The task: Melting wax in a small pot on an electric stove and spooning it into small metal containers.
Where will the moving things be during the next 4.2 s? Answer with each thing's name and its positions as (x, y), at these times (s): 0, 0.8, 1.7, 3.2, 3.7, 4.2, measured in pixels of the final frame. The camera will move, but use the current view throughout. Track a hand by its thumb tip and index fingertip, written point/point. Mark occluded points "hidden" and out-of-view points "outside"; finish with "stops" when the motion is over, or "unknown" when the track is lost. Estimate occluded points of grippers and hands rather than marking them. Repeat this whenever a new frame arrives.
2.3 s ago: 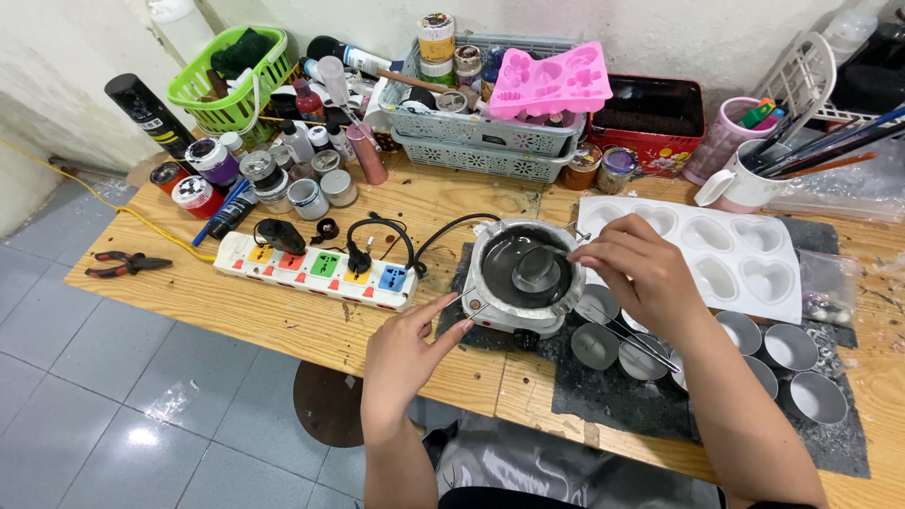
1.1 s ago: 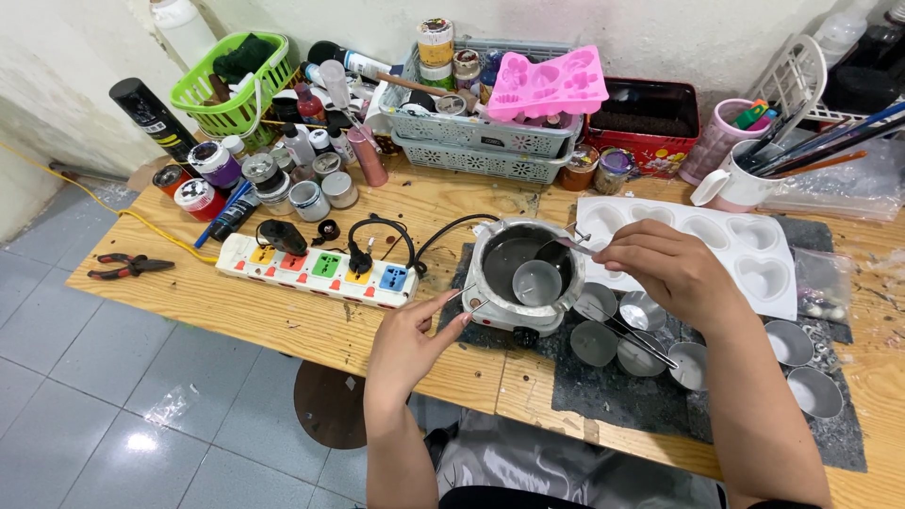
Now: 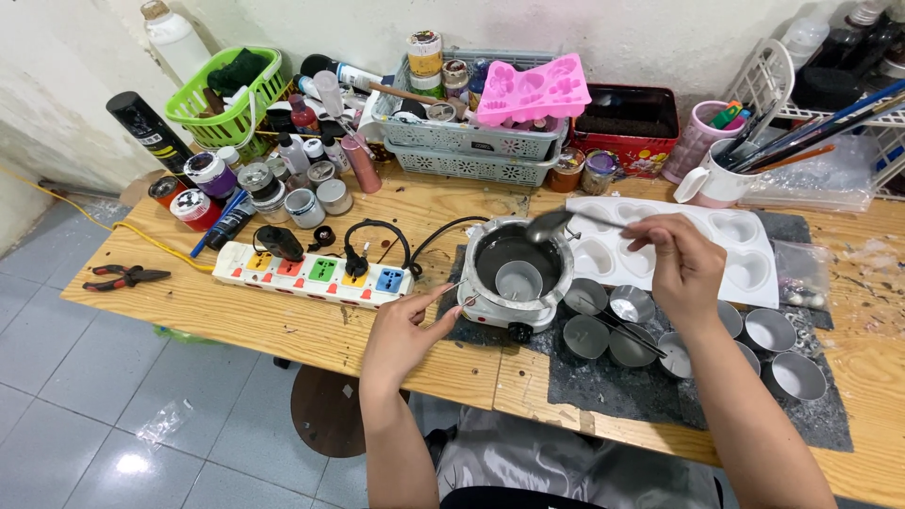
metal spoon: (587, 218) (608, 228) (600, 212) (553, 257) (591, 209) (604, 216)
right hand: (653, 224)/(636, 225) (665, 248)/(652, 247) (661, 231)/(646, 232) (593, 272)/(567, 256) (636, 220)/(629, 218) (665, 224)/(653, 223)

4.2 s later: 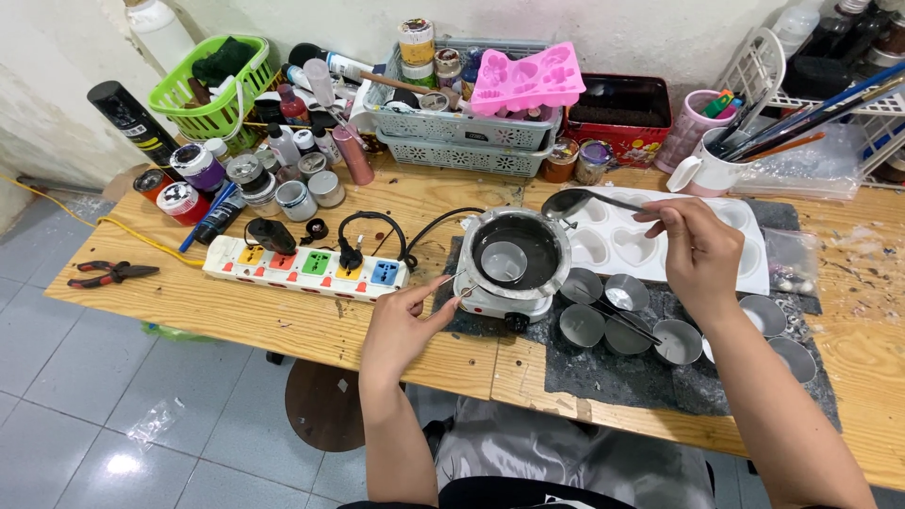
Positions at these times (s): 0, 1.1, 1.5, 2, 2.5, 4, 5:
metal spoon: (602, 199) (556, 235) (556, 232) (583, 211) (585, 232) (551, 254) (555, 241)
right hand: (663, 206)/(651, 206) (600, 256)/(571, 238) (589, 262)/(571, 241) (619, 236)/(615, 221) (617, 253)/(615, 241) (559, 265)/(568, 257) (558, 237)/(572, 238)

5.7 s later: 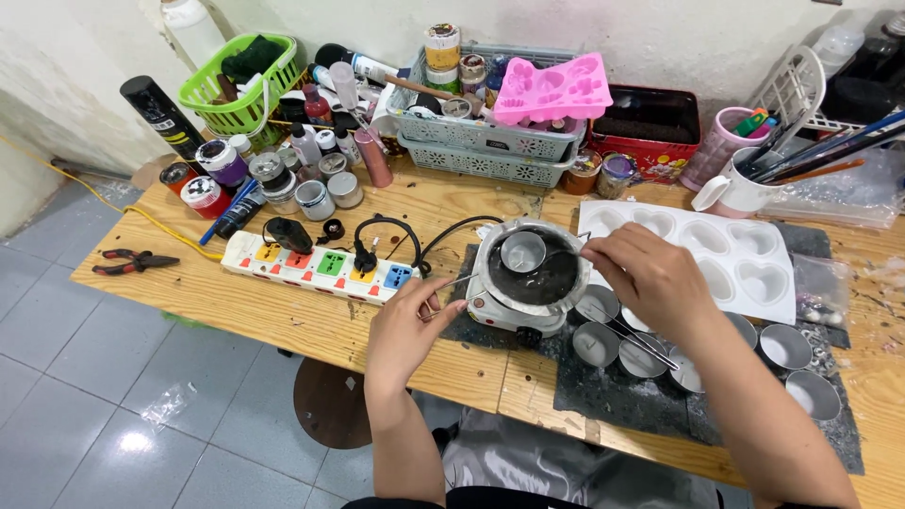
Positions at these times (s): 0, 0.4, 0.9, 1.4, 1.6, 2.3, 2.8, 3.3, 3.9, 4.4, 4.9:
metal spoon: (568, 253) (560, 232) (585, 265) (539, 236) (529, 265) (534, 247) (554, 260) (583, 266) (570, 228) (566, 243) (580, 261)
small round metal cup: (522, 252) (522, 252) (522, 252) (518, 266) (543, 278) (549, 256) (539, 251) (512, 252) (511, 244) (523, 250) (513, 248)
left hand: (466, 308)/(450, 281) (461, 297)/(450, 266) (461, 290)/(450, 261) (459, 289)/(451, 261) (459, 287)/(452, 261) (459, 287)/(455, 261) (461, 293)/(452, 266) (478, 328)/(464, 298) (478, 335)/(466, 304) stops
right hand: (588, 255)/(593, 249) (594, 255)/(581, 242) (596, 255)/(590, 249) (552, 243)/(546, 233) (551, 271)/(540, 264) (558, 261)/(545, 252) (572, 280)/(563, 271) (611, 239)/(597, 250) (600, 236)/(596, 233) (581, 257)/(582, 249) (604, 236)/(589, 250)

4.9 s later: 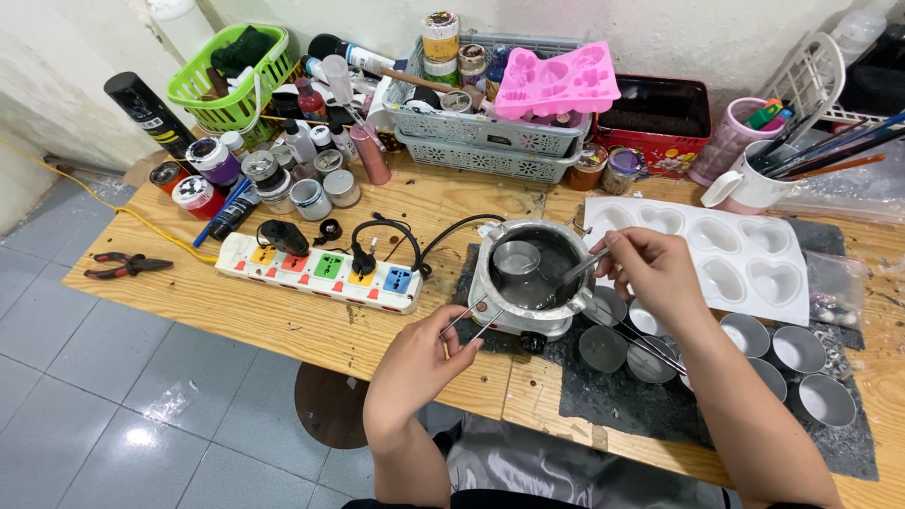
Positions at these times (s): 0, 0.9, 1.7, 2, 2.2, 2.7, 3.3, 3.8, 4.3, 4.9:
small round metal cup: (515, 257) (542, 255) (526, 259) (517, 267) (517, 269) (519, 265) (522, 265) (516, 261) (531, 261) (509, 280)
left hand: (479, 346)/(468, 314) (482, 347)/(469, 316) (519, 372)/(536, 351) (559, 372)/(571, 359) (558, 364)/(581, 368) (558, 374)/(581, 378) stops
right hand: (611, 237)/(595, 252) (618, 248)/(606, 248) (606, 273)/(601, 271) (608, 253)/(594, 262) (616, 248)/(599, 263) (641, 232)/(620, 245) (603, 303)/(601, 288) (606, 252)/(589, 263) (627, 252)/(614, 254) (603, 252)/(591, 261)

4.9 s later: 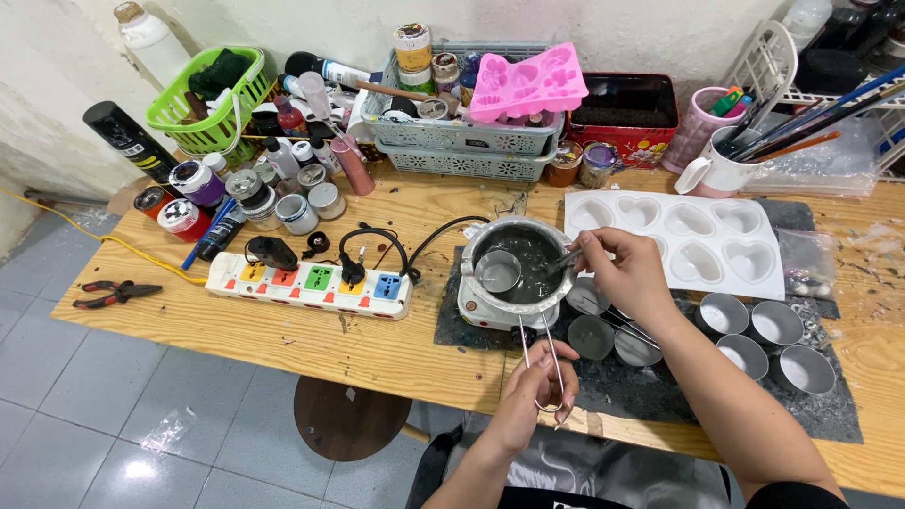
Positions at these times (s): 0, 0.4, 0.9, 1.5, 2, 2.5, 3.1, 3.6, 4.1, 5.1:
metal spoon: (566, 260) (568, 261) (566, 253) (567, 252) (567, 264) (567, 262) (571, 260) (560, 262) (554, 273) (541, 255)
small round metal cup: (496, 271) (504, 261) (514, 253) (497, 265) (499, 264) (516, 254) (496, 263) (514, 253) (521, 246) (508, 261)
left hand: (545, 356)/(572, 360) (547, 357)/(572, 361) (546, 357)/(572, 361) (545, 356)/(571, 361) (546, 357)/(572, 361) (545, 357)/(571, 361) (546, 355)/(570, 360) (529, 344)/(566, 359) stops
right hand: (583, 237)/(573, 248) (599, 226)/(583, 242) (609, 229)/(597, 234) (578, 246)/(579, 245) (599, 230)/(583, 245) (603, 233)/(590, 241) (584, 246)/(580, 248) (597, 229)/(580, 241) (573, 277)/(578, 276) (564, 259)/(557, 249)

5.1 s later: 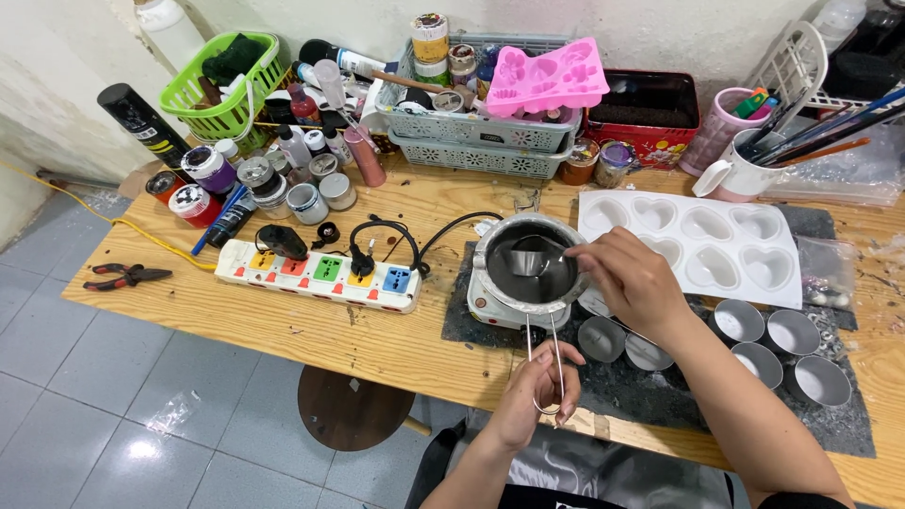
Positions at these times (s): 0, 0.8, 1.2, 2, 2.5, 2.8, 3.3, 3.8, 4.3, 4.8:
metal spoon: (559, 257) (585, 241) (579, 255) (568, 256) (571, 262) (552, 268) (553, 286) (576, 254) (586, 259) (592, 267)
small round metal cup: (525, 262) (525, 278) (526, 269) (532, 264) (521, 278) (518, 273) (522, 275) stops
right hand: (582, 262)/(575, 252) (622, 248)/(612, 247) (597, 259)/(597, 254) (615, 262)/(601, 261) (601, 272)/(597, 266) (579, 292)/(570, 275) (570, 283)/(568, 279) (630, 223)/(611, 234) (607, 257)/(606, 230) (646, 343)/(658, 333)

